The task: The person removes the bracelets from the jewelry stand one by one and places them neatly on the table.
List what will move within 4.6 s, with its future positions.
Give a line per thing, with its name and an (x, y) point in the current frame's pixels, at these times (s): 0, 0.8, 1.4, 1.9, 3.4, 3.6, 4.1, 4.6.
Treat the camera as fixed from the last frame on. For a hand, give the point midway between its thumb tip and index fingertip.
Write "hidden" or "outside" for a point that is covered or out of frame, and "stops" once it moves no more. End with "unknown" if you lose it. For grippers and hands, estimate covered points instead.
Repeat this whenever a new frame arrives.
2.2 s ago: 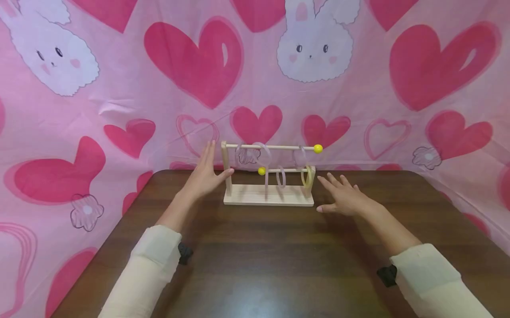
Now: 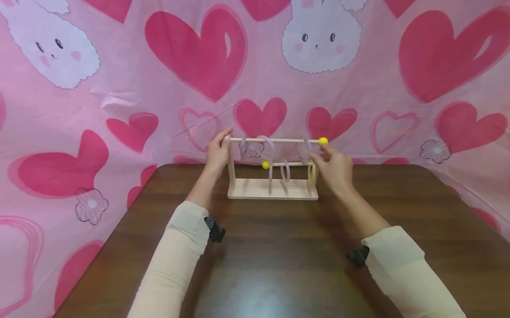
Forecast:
translucent mauve bangle: (308, 149) (308, 149) (309, 149) (310, 146) (324, 139) (326, 140) (331, 144) (340, 143)
right hand: (315, 149) (309, 151) (310, 149) (311, 146) (333, 142) (338, 143) (344, 146) (354, 146)

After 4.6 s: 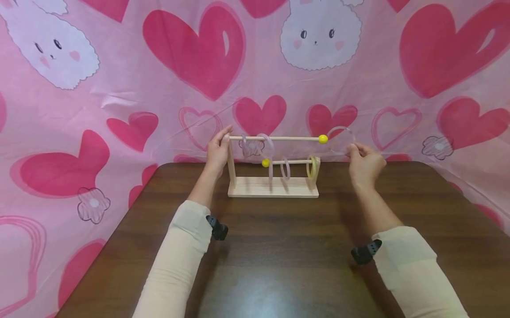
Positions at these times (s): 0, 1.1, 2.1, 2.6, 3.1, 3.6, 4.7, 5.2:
translucent mauve bangle: (340, 140) (326, 136) (284, 164) (266, 183) (254, 206) (252, 222) (255, 225) (253, 227)
right hand: (354, 143) (341, 139) (297, 162) (278, 181) (264, 202) (262, 218) (267, 219) (268, 217)

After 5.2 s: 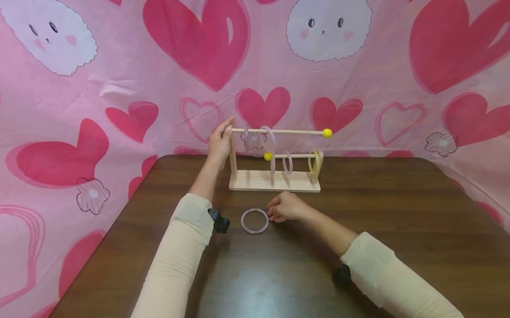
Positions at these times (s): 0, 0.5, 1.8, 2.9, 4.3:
right hand: (269, 211) (271, 196) (284, 153) (273, 147) (275, 143)

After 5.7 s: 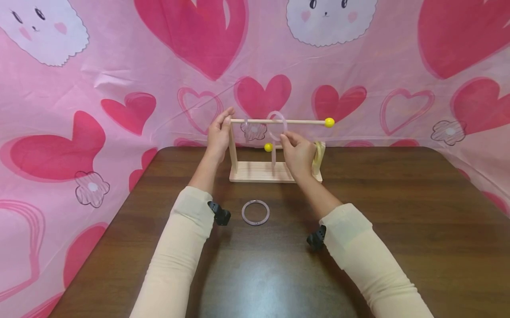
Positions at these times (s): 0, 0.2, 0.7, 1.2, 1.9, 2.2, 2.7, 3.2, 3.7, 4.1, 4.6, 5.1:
pale pink bangle: (277, 125) (280, 125) (285, 125) (290, 125) (300, 125) (307, 124) (317, 123) (325, 122) (334, 122) (343, 124) (353, 121) (341, 123)
right hand: (283, 132) (285, 131) (291, 133) (296, 133) (305, 133) (312, 132) (320, 131) (329, 131) (338, 131) (346, 133) (356, 130) (346, 132)

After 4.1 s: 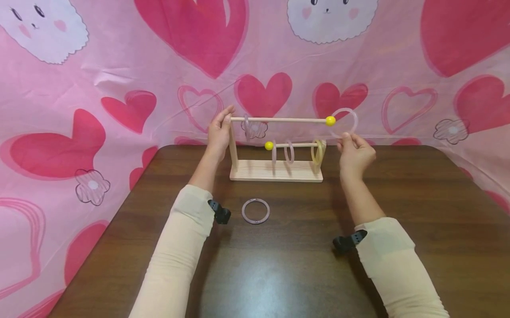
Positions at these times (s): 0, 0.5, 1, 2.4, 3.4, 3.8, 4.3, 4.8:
pale pink bangle: (344, 122) (354, 120) (342, 121) (304, 161) (293, 184) (292, 194) (291, 201) (291, 204)
right hand: (347, 131) (357, 128) (347, 130) (316, 163) (307, 183) (305, 191) (303, 198) (305, 201)

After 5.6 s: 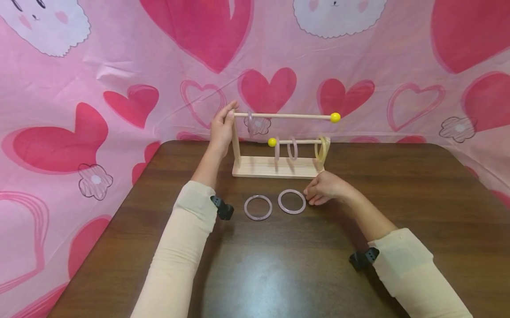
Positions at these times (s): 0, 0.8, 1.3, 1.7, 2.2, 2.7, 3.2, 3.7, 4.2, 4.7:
translucent lavender bangle: (249, 124) (249, 124) (249, 124) (249, 124) (249, 123) (250, 121) (251, 120) (261, 119) (269, 120) (276, 122)
right hand: (306, 195) (287, 154) (267, 136) (257, 131) (253, 127) (250, 125) (252, 124) (263, 123) (270, 125) (279, 127)

